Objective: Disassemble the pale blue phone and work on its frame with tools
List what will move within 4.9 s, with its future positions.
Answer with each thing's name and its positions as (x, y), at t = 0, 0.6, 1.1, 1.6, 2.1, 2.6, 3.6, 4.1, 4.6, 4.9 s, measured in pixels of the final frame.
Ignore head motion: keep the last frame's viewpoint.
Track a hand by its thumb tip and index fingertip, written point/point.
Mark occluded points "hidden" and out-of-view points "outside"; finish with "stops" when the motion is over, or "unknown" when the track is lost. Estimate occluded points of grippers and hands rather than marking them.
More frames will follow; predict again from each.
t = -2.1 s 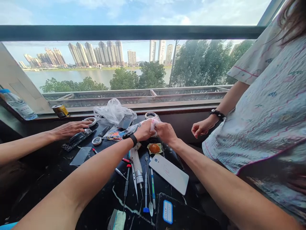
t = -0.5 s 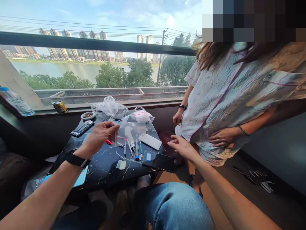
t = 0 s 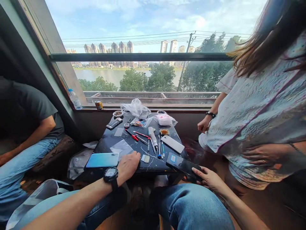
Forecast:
clear zip bag: (122, 149) (127, 149) (127, 150) (126, 151) (128, 153) (127, 151) (127, 148) (129, 147) (133, 145) (136, 142)
black phone with a blue-edged label: (184, 166) (195, 160) (159, 162) (145, 162) (143, 150) stops
left hand: (141, 163)/(139, 159) (139, 166)/(138, 162) (141, 163)/(135, 165) (137, 160)/(131, 169) (140, 166)/(136, 173) (140, 165)/(136, 171) (135, 158)/(132, 163) (138, 160)/(133, 162) (133, 159)/(134, 163) (133, 152)/(132, 157)
right hand: (190, 168)/(193, 168) (204, 164)/(207, 163) (162, 166)/(165, 168) (148, 169)/(147, 181) (139, 167)/(139, 173) (138, 163)/(136, 166) (136, 157)/(136, 159) (136, 156)/(133, 160) (140, 155)/(138, 162) (139, 153)/(138, 160)

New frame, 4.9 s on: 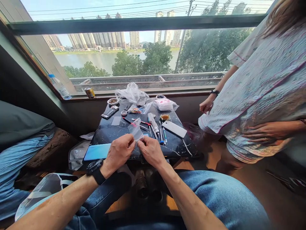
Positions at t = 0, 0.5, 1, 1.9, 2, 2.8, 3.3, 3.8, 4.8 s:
clear zip bag: (136, 130) (132, 139) (137, 145) (126, 144) (126, 144) (125, 152) (126, 143) (125, 140) (124, 133)
black phone with a blue-edged label: (147, 135) (147, 135) (147, 135) (148, 147) (150, 150) (143, 165) (129, 146) (127, 142) (124, 135)
left hand: (134, 141)/(133, 145) (122, 137)/(121, 144) (136, 155)/(143, 136) (122, 149)/(133, 134) (124, 149)/(132, 133) (124, 149)/(140, 144) (139, 162)/(156, 154) (151, 145)/(162, 120) (120, 114)/(120, 120)
right hand: (140, 141)/(139, 148) (139, 142)/(140, 149) (137, 145)/(138, 154) (147, 154)/(143, 163) (148, 157)/(145, 167) (147, 175)/(153, 189) (141, 163)/(144, 175) (143, 137)/(146, 138) (129, 116)/(132, 120)

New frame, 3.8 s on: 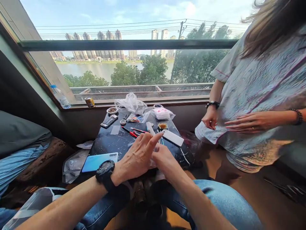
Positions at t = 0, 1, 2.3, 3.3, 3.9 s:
clear zip bag: (125, 150) (124, 144) (125, 140) (125, 143) (132, 141)
black phone with a blue-edged label: (127, 153) (124, 146) (125, 141) (125, 145) (133, 144)
left hand: (150, 155)/(160, 132) (120, 126)/(120, 130) (123, 127)/(122, 134) (121, 128)/(118, 131) (125, 124)/(125, 127)
right hand: (142, 148)/(145, 149) (129, 128)/(132, 131) (156, 78)/(158, 79) (128, 130)/(125, 130) (134, 127)/(133, 130)

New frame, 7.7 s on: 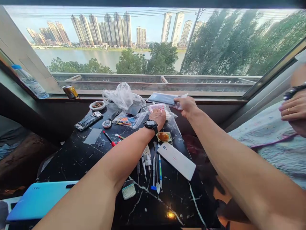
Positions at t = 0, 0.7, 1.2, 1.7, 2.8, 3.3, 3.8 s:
clear zip bag: (166, 100) (162, 115) (165, 109) (146, 136) (86, 77) (107, 94) (124, 104)
black phone with a blue-edged label: (164, 99) (161, 115) (162, 108) (144, 139) (86, 80) (106, 96) (123, 106)
pack of plastic bags with pink print: (159, 112) (159, 120) (158, 115) stops
crumpled white plastic bag: (123, 97) (123, 97) (123, 97) (123, 97) hidden (137, 81) (152, 69)
left hand: (166, 120)/(164, 114) (158, 125)/(162, 112) (155, 119)/(154, 101) (136, 148)/(143, 123) (105, 94)/(105, 88) (113, 102)/(113, 98) (122, 107)/(122, 102)
right hand: (174, 95)/(174, 96) (169, 108)/(170, 109) (172, 105)/(173, 105) (160, 129)/(160, 126) unknown

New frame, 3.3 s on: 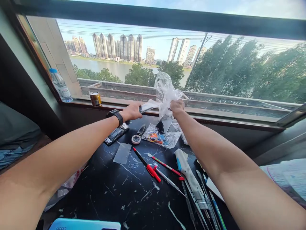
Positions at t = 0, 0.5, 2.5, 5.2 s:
clear zip bag: (149, 106) (153, 117) (147, 118) (147, 118)
black phone with a blue-edged label: (147, 108) (151, 119) (146, 119) (146, 119)
crumpled white plastic bag: (166, 93) (187, 84) hidden hidden
left hand: (144, 113)/(142, 109) (147, 118)/(147, 113) unknown
right hand: (169, 101)/(171, 101) (189, 93)/(189, 92) unknown

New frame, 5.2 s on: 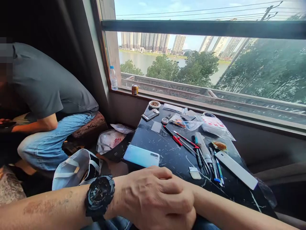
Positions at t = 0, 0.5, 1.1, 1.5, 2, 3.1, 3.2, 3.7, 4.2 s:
pale blue phone: (142, 157) (144, 164) (167, 176) (177, 184) (162, 195) (166, 194) (167, 195) (167, 198) (168, 198)
left hand: (184, 207)/(182, 211) (132, 165)/(145, 153) (163, 171)/(170, 176) (171, 179)/(175, 183) (168, 194)/(176, 187) (157, 181)/(167, 179) (164, 187)/(164, 175) (172, 194)/(161, 173) (173, 196)/(162, 172)
right hand: (162, 172)/(159, 186) (153, 178)/(145, 157) (174, 145)/(168, 153) (183, 148)/(176, 162) (161, 163)/(156, 164) (161, 171)/(153, 159) (162, 170)/(154, 159) (162, 172)/(153, 160) (163, 173)/(154, 159)

